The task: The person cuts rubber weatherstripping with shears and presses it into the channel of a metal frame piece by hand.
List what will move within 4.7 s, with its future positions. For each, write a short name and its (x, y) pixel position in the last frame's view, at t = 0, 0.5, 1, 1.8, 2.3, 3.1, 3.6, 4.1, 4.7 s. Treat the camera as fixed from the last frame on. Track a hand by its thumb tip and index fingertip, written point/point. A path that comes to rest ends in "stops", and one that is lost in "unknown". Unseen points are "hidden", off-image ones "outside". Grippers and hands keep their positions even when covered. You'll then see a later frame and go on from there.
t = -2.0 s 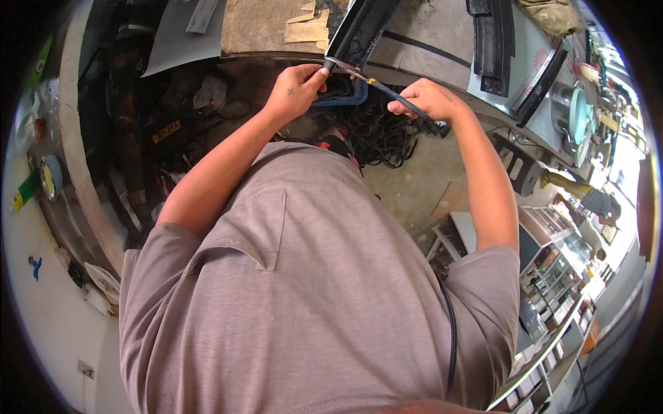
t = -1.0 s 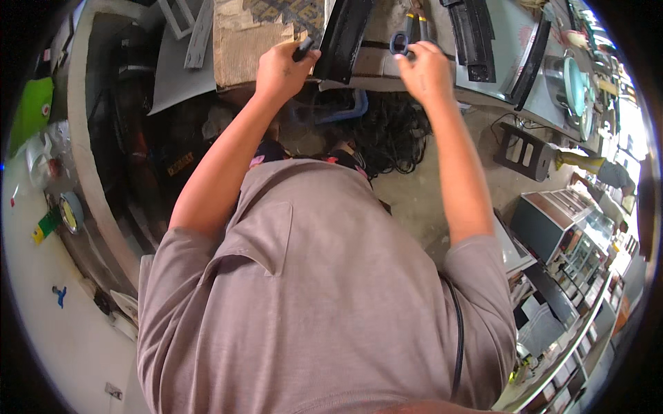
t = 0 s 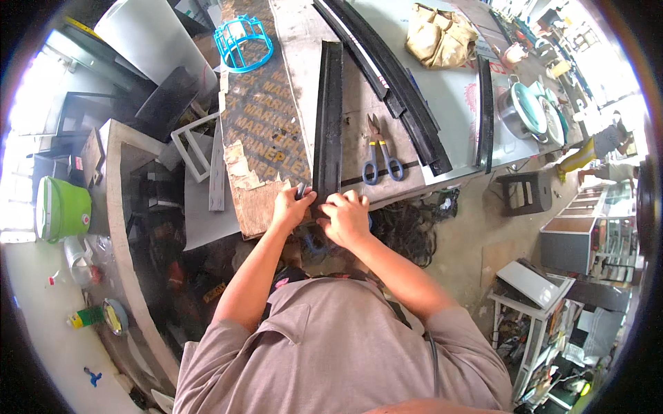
short black metal frame piece: (328, 119) (331, 152) (327, 156) (328, 159) (329, 160) (327, 140) (329, 151) stops
small black rubber weatherstrip piece: (299, 191) (304, 187) (305, 187) (312, 186) (313, 190) (309, 179) (308, 176) (304, 179) (303, 179)
right hand: (324, 221)/(324, 209) (326, 215)/(325, 208) (326, 206)/(326, 196) (326, 209)/(327, 194) (326, 203)/(326, 189) (328, 189)/(327, 178) (347, 167)/(346, 160) (346, 187)/(346, 179) (322, 160)/(328, 157)

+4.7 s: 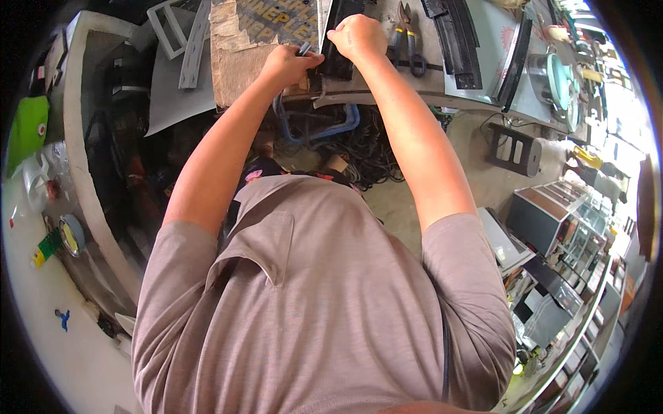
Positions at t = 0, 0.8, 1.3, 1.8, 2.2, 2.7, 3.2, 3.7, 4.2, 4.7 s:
short black metal frame piece: (344, 21) (347, 12) (348, 3) (348, 9) (344, 27) (356, 65) (365, 91) (374, 95) (374, 107) (338, 72)
small black rubber weatherstrip piece: (304, 49) (306, 45) (307, 79) (302, 90) (309, 120) (301, 110) (314, 111) (327, 106) (319, 102) (301, 87)
left hand: (321, 59)/(310, 63) (325, 55)/(305, 62) (319, 82)/(301, 86) (317, 93)/(302, 98) (326, 127)/(312, 130) (331, 122)/(327, 131) (348, 118)/(342, 132) (361, 113)/(347, 132) (355, 106)/(341, 126) (324, 90)/(314, 100)
right hand: (332, 33)/(340, 31) (334, 55)/(338, 55) (341, 94)/(355, 77) (343, 101)/(356, 86) (337, 132)/(348, 112) (358, 129)/(376, 99) (356, 147)/(358, 141) (365, 147)/(371, 140) (359, 187)/(364, 180) (370, 142)/(382, 132)

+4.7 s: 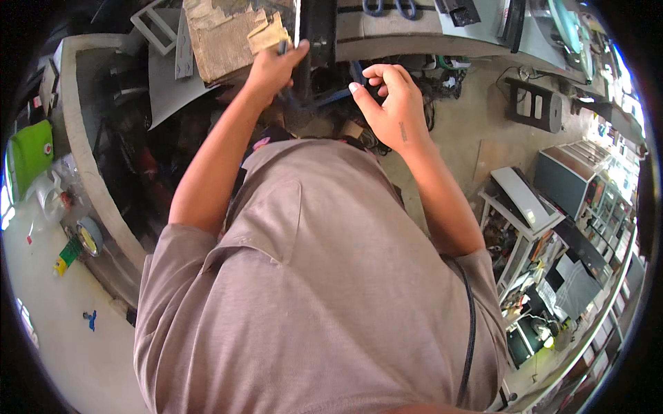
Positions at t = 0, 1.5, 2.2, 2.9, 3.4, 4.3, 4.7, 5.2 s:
shears with blue and yellow handles: (388, 5) (355, 84) (349, 79) (343, 78) (341, 79) outside stops
short black metal frame piece: (317, 26) (315, 32) (313, 37) (312, 37) (311, 38) (308, 20) (312, 26) (315, 25)
small black rubber weatherstrip piece: (282, 48) (283, 91) (283, 90) (285, 89) (273, 90) (266, 47) (276, 36) (281, 35)
left hand: (305, 45)/(298, 59) (303, 89)/(300, 92) (301, 90)/(298, 90) (297, 89)/(293, 96) (292, 92)/(290, 96) (288, 49)/(273, 53) (296, 48)/(291, 35) (297, 50)/(292, 40)
right hand: (358, 85)/(370, 74) (387, 103)/(397, 106) (380, 97)/(389, 95) (364, 93)/(386, 96) (360, 96)/(385, 95) (315, 65)/(317, 49) (305, 80)/(305, 67) (306, 76)/(303, 69)

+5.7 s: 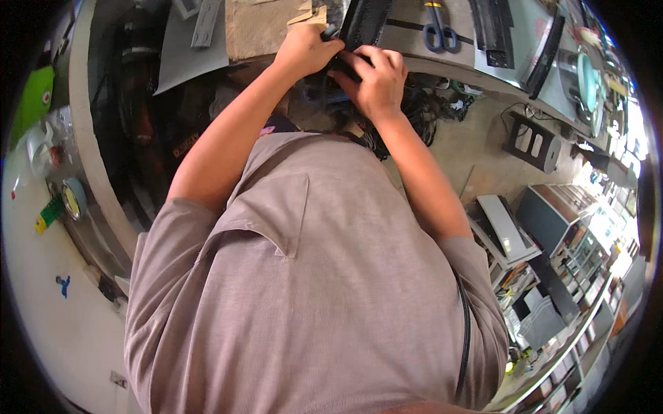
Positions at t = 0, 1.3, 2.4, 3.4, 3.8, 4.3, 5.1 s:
short black metal frame piece: (366, 21) (392, 24) outside (367, 51) (366, 54) outside (388, 2)
left hand: (340, 43)/(322, 43) (346, 17)/(395, 57) (330, 40)/(375, 62) (337, 34)/(383, 58) (338, 34)/(384, 57) (331, 39)/(377, 63) (335, 37)/(370, 66)
right hand: (339, 69)/(345, 57) (388, 61)/(393, 52) (368, 22)/(368, 16) (375, 25)/(377, 24) (374, 25)/(376, 26) (365, 31)/(367, 33) (373, 74)/(393, 83)

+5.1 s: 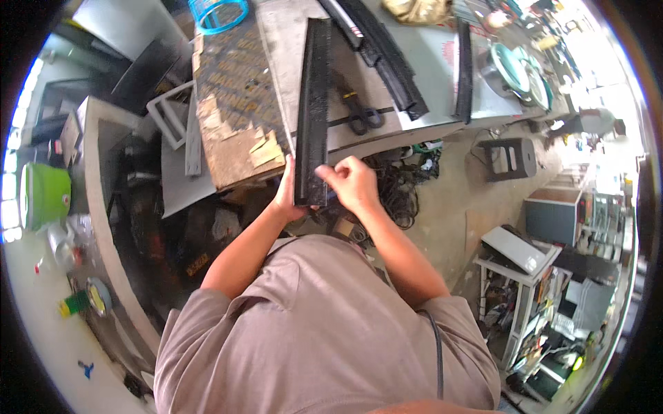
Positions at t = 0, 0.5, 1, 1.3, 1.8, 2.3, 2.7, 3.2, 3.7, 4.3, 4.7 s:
short black metal frame piece: (313, 112) (344, 100) (470, 80) (440, 82) (440, 82) (440, 82) (441, 80) (444, 95) (443, 98) (443, 109) (441, 114)
short black metal frame piece: (463, 70) (463, 70) (466, 69) (468, 68) (462, 73) (464, 67) (451, 73) (449, 93) (447, 96) (447, 108) (446, 112)
left hand: (286, 155)/(321, 168) (295, 168)/(312, 181) (293, 211)/(294, 211) (285, 224)/(290, 226) (301, 214)/(305, 217) (293, 186)/(295, 191) (275, 188)/(279, 193) (281, 183)/(284, 189) (275, 185)/(280, 190) (280, 185)/(284, 191) (283, 190)/(287, 197)
right hand: (321, 175)/(341, 175) (355, 207)/(376, 161) (445, 120)/(462, 115) (438, 104)/(462, 105) (447, 98)/(461, 107) (445, 100)/(459, 114) (429, 108)/(449, 119) (455, 106)/(458, 121) (431, 100)/(439, 120) (427, 134)/(431, 100) (429, 134)/(432, 103)

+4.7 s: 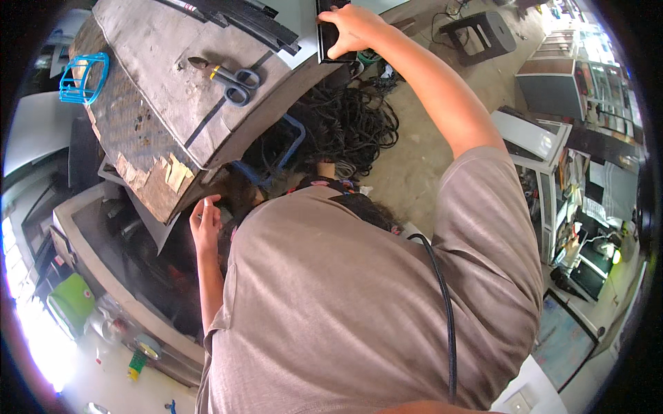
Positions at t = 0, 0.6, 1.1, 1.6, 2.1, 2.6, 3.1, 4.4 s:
short black metal frame piece: (334, 23) (335, 26) (336, 10) outside outside outside stops
short black metal frame piece: (336, 19) (337, 23) (339, 6) outside outside outside stops
long black metal frame piece: (243, 14) (243, 14) (243, 14) (243, 14) (243, 14) (243, 14) (243, 14) outside
small black rubber weatherstrip piece: hidden hidden hidden hidden hidden (193, 225) (198, 197) hidden
left hand: (208, 197)/(219, 197) (216, 202)/(228, 201) (214, 206)/(225, 206) (207, 217)/(219, 217) (205, 223)/(215, 220) (193, 228)/(189, 209) (194, 213)/(188, 197) (183, 246)/(193, 251)
right hand: (334, 52)/(324, 14) (335, 45)/(327, 11) (304, 39)/(340, 28) (332, 23)/(353, 24) outside (272, 96)/(276, 84) (213, 214)/(218, 215) outside

